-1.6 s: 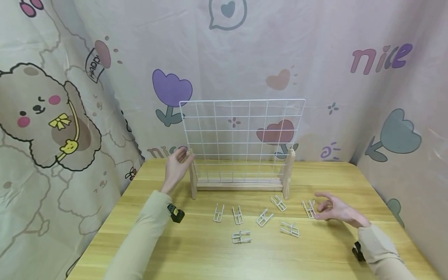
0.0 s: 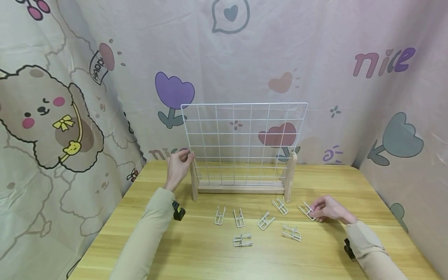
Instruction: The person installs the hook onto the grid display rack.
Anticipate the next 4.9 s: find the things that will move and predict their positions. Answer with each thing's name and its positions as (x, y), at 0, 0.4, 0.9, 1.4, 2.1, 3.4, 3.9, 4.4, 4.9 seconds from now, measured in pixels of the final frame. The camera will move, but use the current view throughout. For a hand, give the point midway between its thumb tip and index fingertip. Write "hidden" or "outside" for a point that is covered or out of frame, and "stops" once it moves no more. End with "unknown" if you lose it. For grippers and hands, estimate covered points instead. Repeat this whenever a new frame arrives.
white wire hook: (308, 212) (307, 208) (306, 200) (303, 190) (298, 167) (299, 124) (298, 124) (297, 127) (296, 128)
right hand: (308, 217) (307, 214) (306, 205) (302, 193) (298, 171) (299, 127) (297, 128) (296, 131) (295, 132)

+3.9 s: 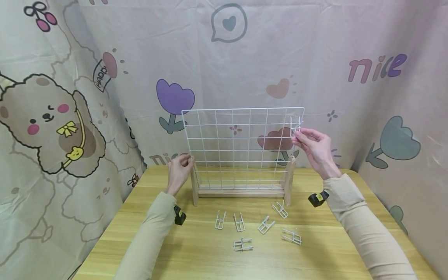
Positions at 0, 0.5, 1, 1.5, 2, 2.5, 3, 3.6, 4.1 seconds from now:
right hand: (295, 131) (294, 135) (293, 136) (292, 136) (291, 137) (289, 138) (289, 140) (287, 163) (290, 206)

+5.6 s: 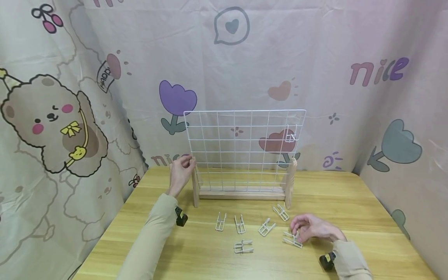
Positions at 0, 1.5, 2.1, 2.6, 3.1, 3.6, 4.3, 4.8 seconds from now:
white wire hook: (293, 240) (293, 240) (293, 240) (293, 240) (293, 239) (292, 235) (288, 222) (284, 211)
right hand: (293, 239) (293, 242) (294, 242) (295, 242) (295, 242) (293, 238) (287, 227) (283, 215)

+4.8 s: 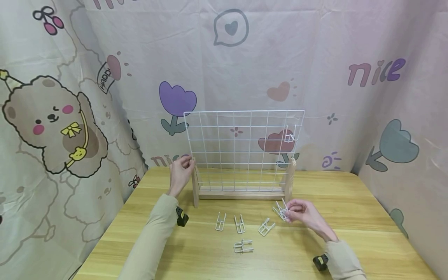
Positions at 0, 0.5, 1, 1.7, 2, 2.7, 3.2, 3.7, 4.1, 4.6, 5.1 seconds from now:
white wire hook: (283, 210) (281, 202) (281, 186) (281, 170) (280, 161) (278, 147) (275, 138) (274, 135) stops
right hand: (283, 215) (279, 205) (279, 193) (279, 176) (278, 167) (276, 151) (274, 142) (272, 138) stops

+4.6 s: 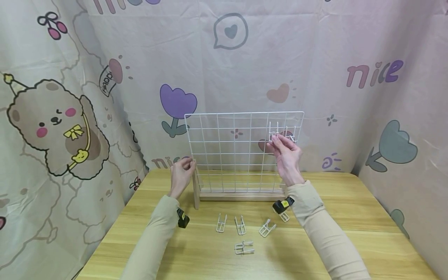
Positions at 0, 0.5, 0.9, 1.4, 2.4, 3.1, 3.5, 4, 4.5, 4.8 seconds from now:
right hand: (272, 136) (273, 136) (272, 137) (273, 139) (273, 141) (275, 147) (277, 174) (281, 203) (281, 209) (280, 214)

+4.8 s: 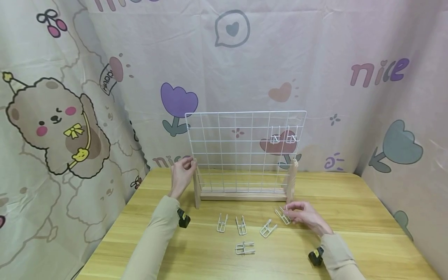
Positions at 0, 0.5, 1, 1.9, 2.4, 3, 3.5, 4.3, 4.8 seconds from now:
right hand: (282, 214) (289, 222) (288, 223) stops

